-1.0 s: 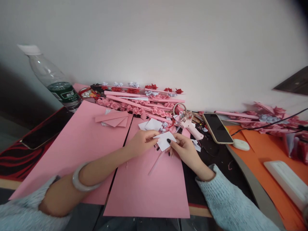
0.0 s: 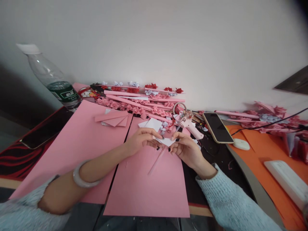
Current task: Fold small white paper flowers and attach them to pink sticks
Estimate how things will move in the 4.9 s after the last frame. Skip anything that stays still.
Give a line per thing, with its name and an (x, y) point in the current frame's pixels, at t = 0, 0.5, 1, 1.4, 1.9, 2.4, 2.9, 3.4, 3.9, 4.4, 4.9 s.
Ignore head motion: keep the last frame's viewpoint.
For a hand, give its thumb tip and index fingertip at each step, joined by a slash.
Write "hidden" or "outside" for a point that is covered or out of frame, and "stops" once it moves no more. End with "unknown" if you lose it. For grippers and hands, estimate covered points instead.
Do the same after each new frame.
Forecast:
small white folding paper: (166, 142) (168, 145) (162, 140) (164, 136) (163, 139) (165, 140) (164, 139) (166, 132) (165, 132) (166, 135) (166, 135)
left hand: (155, 138)/(161, 139) (163, 147)/(164, 141) (158, 135)/(159, 135) (158, 134)/(157, 132) (160, 139)/(163, 137) (156, 137)/(162, 136) (152, 134)/(159, 135) (150, 128)/(156, 128) (162, 137)/(163, 140) (161, 135)/(158, 145) (163, 140)/(161, 145)
right hand: (177, 141)/(175, 139) (175, 140)/(172, 138) (169, 143)/(167, 136) (169, 140)/(170, 141) (170, 139)/(169, 137) (176, 141)/(170, 137) (181, 137)/(174, 137) (174, 137)/(171, 131) (172, 138)/(173, 144) (170, 142)/(170, 145) (175, 140)/(171, 149)

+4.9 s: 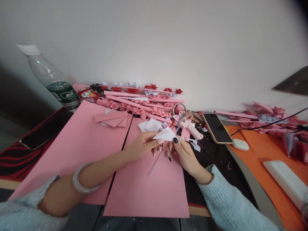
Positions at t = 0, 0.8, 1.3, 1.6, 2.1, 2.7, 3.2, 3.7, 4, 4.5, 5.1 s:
small white folding paper: (166, 135) (167, 139) (170, 142) (168, 140) (167, 138) (167, 138) (167, 137) (165, 138) (162, 135) (163, 136) (163, 138)
left hand: (163, 140)/(161, 146) (161, 140)/(158, 151) (166, 142)/(162, 154) (165, 139)/(162, 152) (163, 139)/(162, 146) (164, 139)/(165, 145) (164, 137)/(162, 145) (165, 137)/(164, 141) (164, 137)/(159, 128) (166, 139)/(164, 135) (162, 142)/(162, 135)
right hand: (174, 140)/(171, 150) (173, 145)/(171, 155) (172, 141)/(171, 151) (171, 139)/(170, 150) (168, 142)/(162, 147) (168, 140)/(163, 146) (168, 139)/(164, 142) (168, 141)/(167, 147) (169, 139)/(167, 146) (170, 137)/(172, 147) (167, 142)/(169, 146)

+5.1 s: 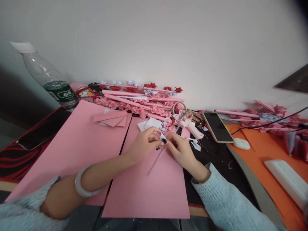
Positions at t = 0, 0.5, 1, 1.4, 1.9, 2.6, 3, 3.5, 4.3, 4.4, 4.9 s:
small white folding paper: (163, 138) (165, 138) (165, 137) (166, 142) (164, 151) (165, 148) (165, 145) (164, 142) (163, 143) stops
left hand: (162, 142)/(162, 134) (165, 142)/(165, 135) (161, 138)/(165, 141) (161, 144)/(166, 146) (162, 152)/(162, 157) (167, 149)/(165, 154) (167, 144)/(164, 150) (165, 142)/(163, 148) (164, 146)/(164, 149) (163, 147)/(163, 149) (160, 145)/(161, 149)
right hand: (167, 141)/(169, 146) (168, 138)/(169, 145) (168, 139)/(170, 138) (165, 144)/(170, 148) (166, 150)/(172, 157) (165, 144)/(171, 154) (167, 140)/(174, 150) (169, 138)/(175, 148) (169, 139)/(171, 149) (168, 140)/(170, 150) (165, 143)/(166, 141)

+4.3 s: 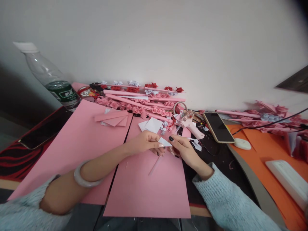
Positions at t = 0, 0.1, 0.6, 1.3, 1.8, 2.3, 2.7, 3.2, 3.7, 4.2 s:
small white folding paper: (164, 142) (164, 143) (162, 142) (160, 146) (162, 150) stops
left hand: (165, 146)/(165, 148) (164, 147)/(164, 149) (161, 145)/(162, 149) (162, 150)/(160, 155) (164, 152)/(160, 157) stops
right hand: (170, 138)/(172, 149) (169, 140)/(171, 150) (166, 143)/(167, 141) (164, 149)/(163, 149) (163, 146)/(166, 150) (162, 146)/(165, 150) (162, 146)/(166, 149) (163, 145)/(165, 149) (163, 146)/(167, 152) (162, 147)/(169, 155)

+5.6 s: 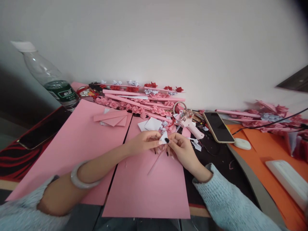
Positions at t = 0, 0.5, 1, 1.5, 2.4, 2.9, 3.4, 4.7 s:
small white folding paper: (164, 139) (163, 140) (162, 141) (162, 140) (160, 140) (160, 140) (161, 138) (163, 148)
left hand: (163, 144)/(163, 146) (163, 143)/(162, 147) (164, 142)/(162, 146) (163, 142)/(163, 145) (161, 139)/(163, 144) (161, 140)/(162, 144) (162, 141)/(163, 144) (165, 151)/(161, 155)
right hand: (166, 140)/(168, 143) (171, 140)/(164, 131) (169, 141)/(162, 134) (169, 140)/(164, 138) (171, 144)/(161, 141) (171, 143)/(162, 143) (172, 141)/(166, 136) (166, 147)/(165, 157)

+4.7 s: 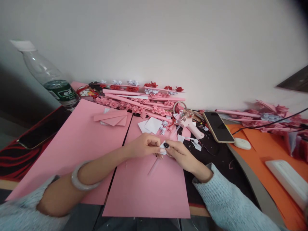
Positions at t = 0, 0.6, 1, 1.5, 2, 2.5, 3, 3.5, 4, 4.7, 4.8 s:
small white folding paper: (163, 148) (164, 144) (164, 142) (163, 139) (161, 140) (162, 141) (162, 146) stops
thin pink stick: (155, 164) (155, 164) (155, 164) (155, 164) (155, 164) (155, 164) (155, 164) (161, 170) stops
left hand: (166, 151)/(161, 155) (163, 137)/(165, 146) (162, 137)/(162, 140) (162, 136)/(158, 133) (162, 139)/(160, 133) (163, 143)/(162, 135) (164, 148)/(165, 137) stops
right hand: (166, 146)/(165, 157) (167, 143)/(166, 150) (168, 143)/(163, 144) (169, 143)/(164, 138) (168, 143)/(163, 143) (168, 141)/(170, 145) (167, 141)/(168, 146) (165, 143)/(167, 146) (165, 144)/(167, 146) (168, 138)/(168, 141) (166, 141)/(167, 144)

